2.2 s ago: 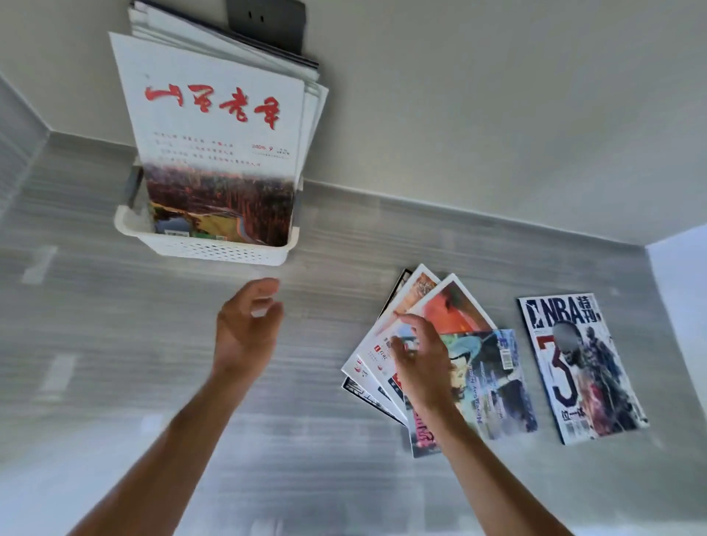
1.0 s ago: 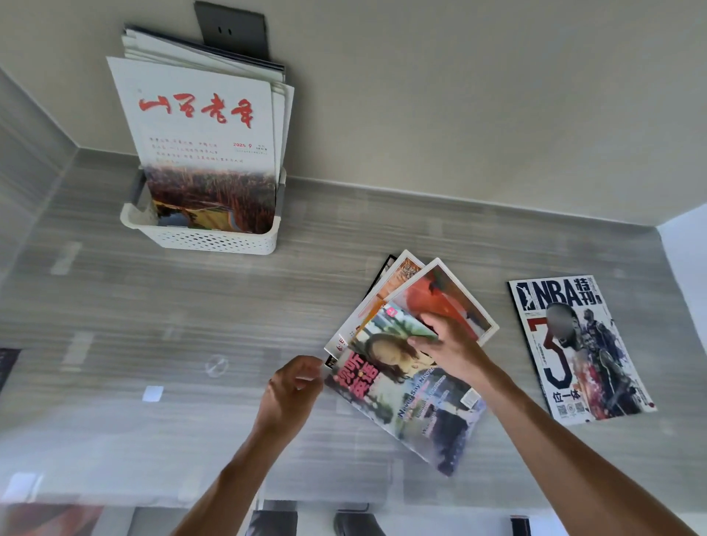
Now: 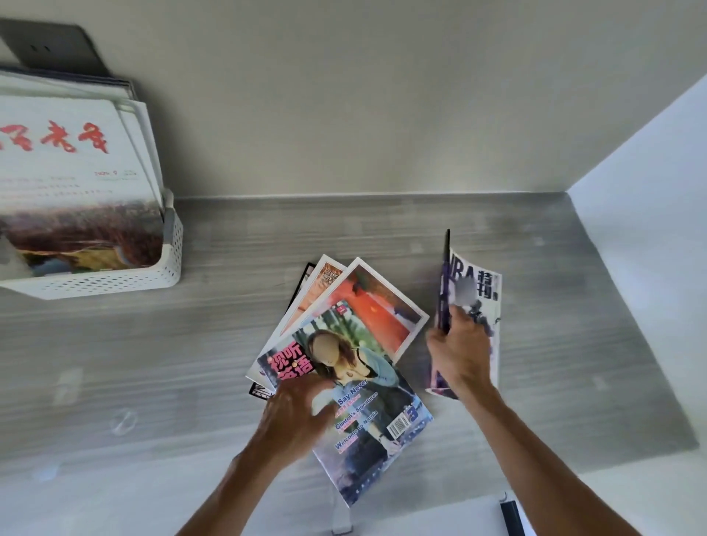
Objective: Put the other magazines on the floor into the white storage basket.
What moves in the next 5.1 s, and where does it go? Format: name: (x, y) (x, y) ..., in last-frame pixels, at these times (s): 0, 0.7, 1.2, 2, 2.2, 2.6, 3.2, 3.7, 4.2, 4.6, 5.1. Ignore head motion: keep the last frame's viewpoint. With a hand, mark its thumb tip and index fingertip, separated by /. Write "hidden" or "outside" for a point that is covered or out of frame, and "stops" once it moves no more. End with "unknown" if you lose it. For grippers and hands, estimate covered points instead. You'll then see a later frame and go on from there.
NBA magazine: (468, 320) (223, 327) outside (8, 117) stops
English magazine with pink title and woman on cover: (345, 398) (346, 382) (346, 382) (349, 399) (347, 398) (275, 390) outside (56, 202) stops
Special Focus magazine with blue and red cover: (367, 312) (367, 312) (367, 312) (367, 312) (367, 312) (367, 312) (367, 312) (367, 312) (340, 350) (342, 358) (283, 364)
left hand: (340, 393)/(340, 376) (154, 348)/(159, 311) outside (220, 374)/(224, 376) (293, 416)/(290, 427) (221, 381)/(215, 393) outside (5, 219)/outside (220, 326)/(225, 306) (237, 356)/(245, 340) (204, 373)/(200, 361)
right hand: (429, 332)/(434, 319) (273, 298)/(287, 276) (83, 110)/(70, 106) (330, 314)/(341, 303) (347, 334)/(372, 310) (304, 356)/(307, 347) (89, 161)/(80, 170) (136, 202)/(125, 214) (321, 310)/(302, 293) (331, 329)/(321, 308) (293, 318)/(304, 309)

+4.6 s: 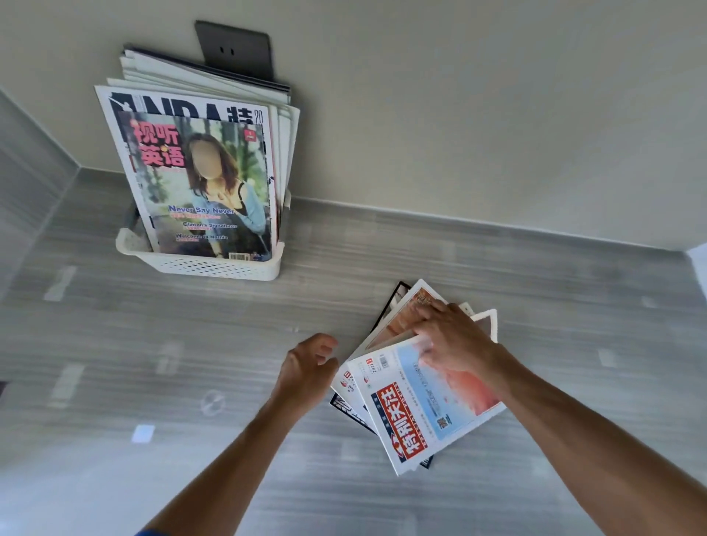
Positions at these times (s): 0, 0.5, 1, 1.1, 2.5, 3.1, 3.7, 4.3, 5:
Special Focus magazine with blue and red cover: (429, 389) (376, 385) (295, 342) (233, 278) (200, 192) (200, 192) (200, 192) hidden hidden
Special Focus magazine with pink field cover: (400, 320) (400, 320) (400, 320) (400, 320) (412, 371) (352, 338) (172, 137) (191, 188) (190, 178)
black-bordered mystery magazine: (349, 411) (349, 411) (349, 411) (349, 411) (349, 411) (349, 411) (349, 411) (349, 411) (405, 401)
left hand: (329, 364)/(337, 349) (296, 375)/(294, 361) (241, 295)/(241, 279) (202, 237)/(200, 219) (349, 389)/(340, 364) (328, 302)/(326, 290) (104, 179)/(107, 159) (132, 210)/(125, 203) (350, 403)/(351, 393)
right hand: (419, 356)/(409, 330) (385, 336)/(400, 330) (341, 308)/(334, 288) (310, 275)/(299, 260) (421, 367)/(457, 354) (392, 299)/(392, 293) (239, 166)/(233, 159) (247, 219)/(250, 196) (391, 379)/(420, 335)

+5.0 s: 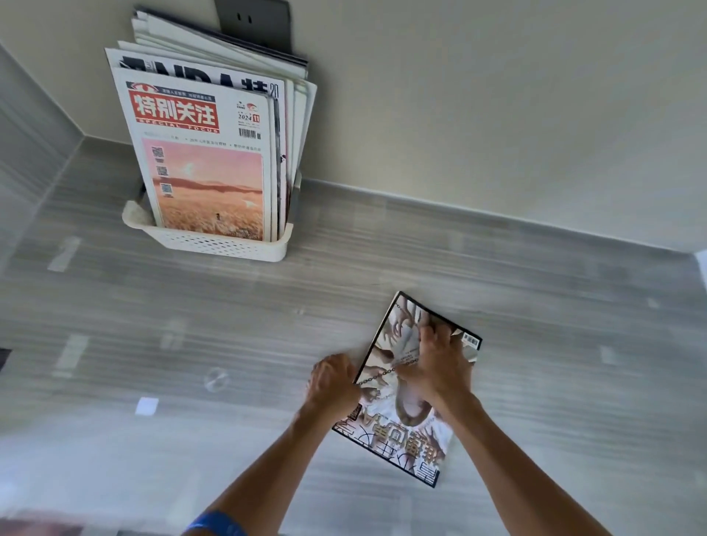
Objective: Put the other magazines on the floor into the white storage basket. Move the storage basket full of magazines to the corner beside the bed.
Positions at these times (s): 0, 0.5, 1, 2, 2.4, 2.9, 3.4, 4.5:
NBA magazine: (199, 75) (199, 75) (199, 75) (199, 75) (199, 75) (211, 79) (220, 81) (216, 252)
black-bordered mystery magazine: (407, 387) (407, 387) (380, 347) (262, 253) (236, 216) (228, 158) (237, 174) (241, 311)
white storage basket: (212, 244) (212, 244) (212, 244) (212, 244) (212, 244) (212, 244) (203, 239) (188, 366)
left hand: (352, 387)/(354, 377) (338, 396)/(376, 369) (388, 355)/(399, 296) (223, 285)/(220, 277) (174, 232)/(174, 221) (158, 159)/(161, 143) (172, 192)/(155, 145) (154, 331)/(139, 256)
right hand: (393, 365)/(424, 324) (447, 380)/(473, 379) (398, 307)/(396, 309) (303, 299)/(324, 263) (270, 216)/(270, 209) (262, 179)/(257, 159) (259, 196)/(294, 163) (258, 330)/(270, 291)

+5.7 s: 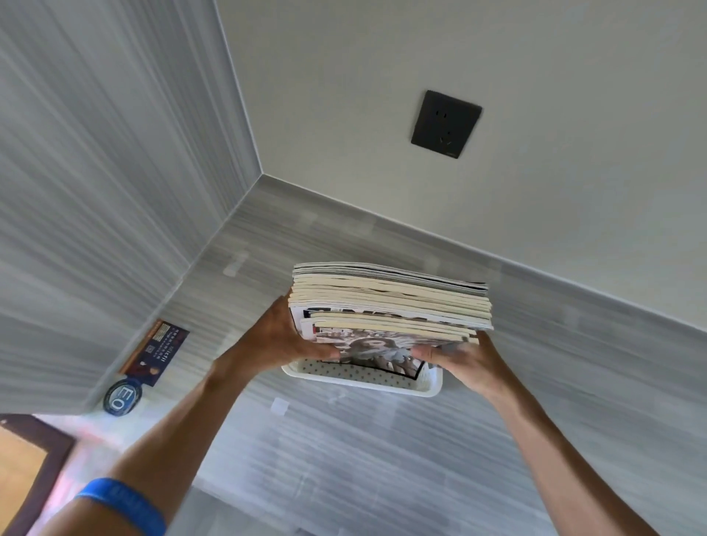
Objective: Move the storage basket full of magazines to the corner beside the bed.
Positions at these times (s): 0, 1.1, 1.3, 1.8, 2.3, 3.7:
NBA magazine: (384, 314) (292, 309) (215, 314) (106, 299) (77, 283) (85, 276)
black-bordered mystery magazine: (378, 349) (299, 346) (229, 349) (142, 333) (129, 331) (137, 326)
white storage basket: (360, 379) (286, 384) (226, 391) (152, 381) (150, 381) (155, 388)
left hand: (336, 359)/(335, 310) (243, 381)/(241, 348) (183, 401)/(166, 386) (124, 406)/(82, 391) (114, 397)/(52, 386) (97, 432)/(87, 421)
right hand: (412, 357)/(416, 338) (320, 344)/(316, 311) (252, 342)/(245, 309) (164, 317)/(138, 297) (154, 303)/(129, 292) (207, 299)/(213, 303)

